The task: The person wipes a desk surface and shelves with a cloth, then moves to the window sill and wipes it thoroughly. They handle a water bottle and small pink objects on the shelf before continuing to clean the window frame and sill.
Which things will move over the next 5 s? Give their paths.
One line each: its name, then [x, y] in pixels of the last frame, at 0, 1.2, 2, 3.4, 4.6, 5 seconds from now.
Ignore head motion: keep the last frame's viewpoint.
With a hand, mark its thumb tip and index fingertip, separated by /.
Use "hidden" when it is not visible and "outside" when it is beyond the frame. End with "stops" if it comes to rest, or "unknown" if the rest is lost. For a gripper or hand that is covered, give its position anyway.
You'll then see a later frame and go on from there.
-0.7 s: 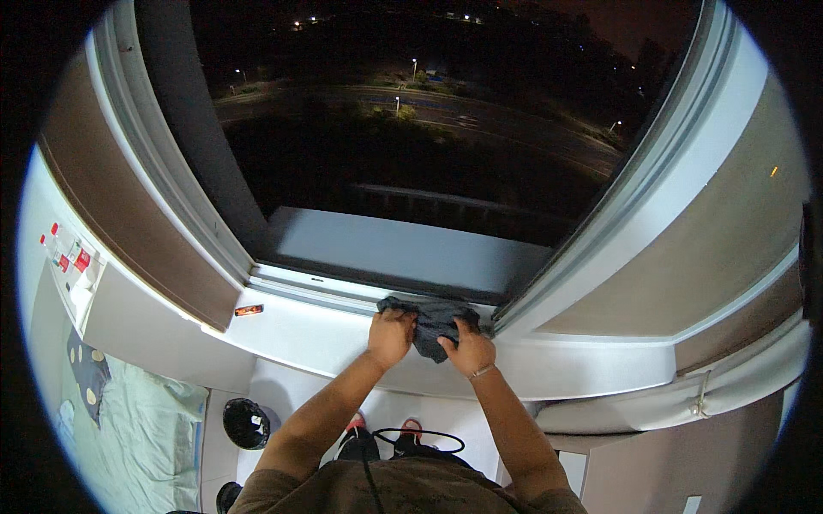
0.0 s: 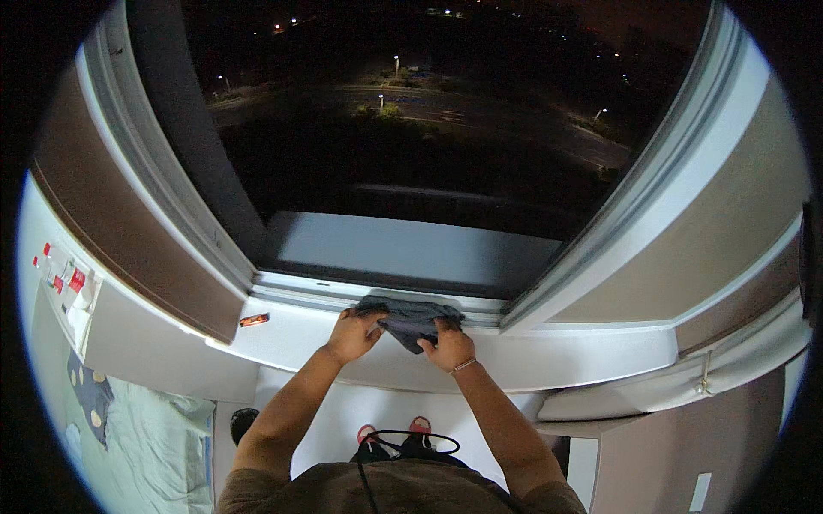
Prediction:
dark gray cloth: [410, 320] [389, 317] [305, 303] [308, 307] [430, 326] [491, 351]
left hand: [381, 332]/[383, 316] [365, 333]/[350, 314] [290, 324]/[271, 301] [295, 322]/[276, 290] [417, 339]/[417, 330] [489, 367]/[485, 359]
right hand: [418, 342]/[438, 322] [383, 337]/[404, 318] [313, 329]/[317, 302] [317, 331]/[322, 307] [463, 340]/[464, 335] [525, 358]/[525, 349]

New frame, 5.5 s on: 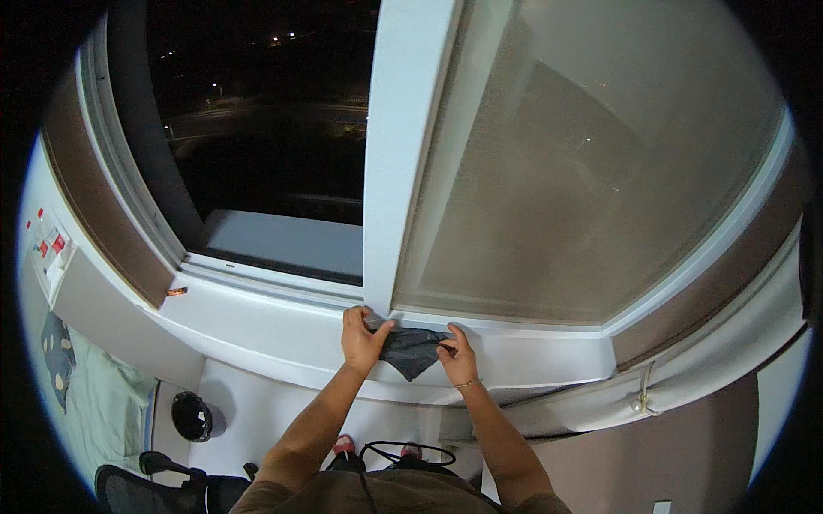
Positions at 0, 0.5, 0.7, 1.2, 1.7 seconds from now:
dark gray cloth: [411, 348] [406, 347] [388, 345] stops
white-framed sliding window screen: [568, 173] [557, 167] [496, 157] [458, 152] [324, 150]
left hand: [388, 323]/[368, 316] [375, 308]/[356, 307] [334, 303]/[321, 305] [311, 301]/[293, 298] [244, 286]/[233, 287]
right hand: [440, 348]/[446, 331] [435, 343]/[440, 328] [426, 334]/[425, 329] [441, 316]/[432, 327] [357, 309]/[355, 322]

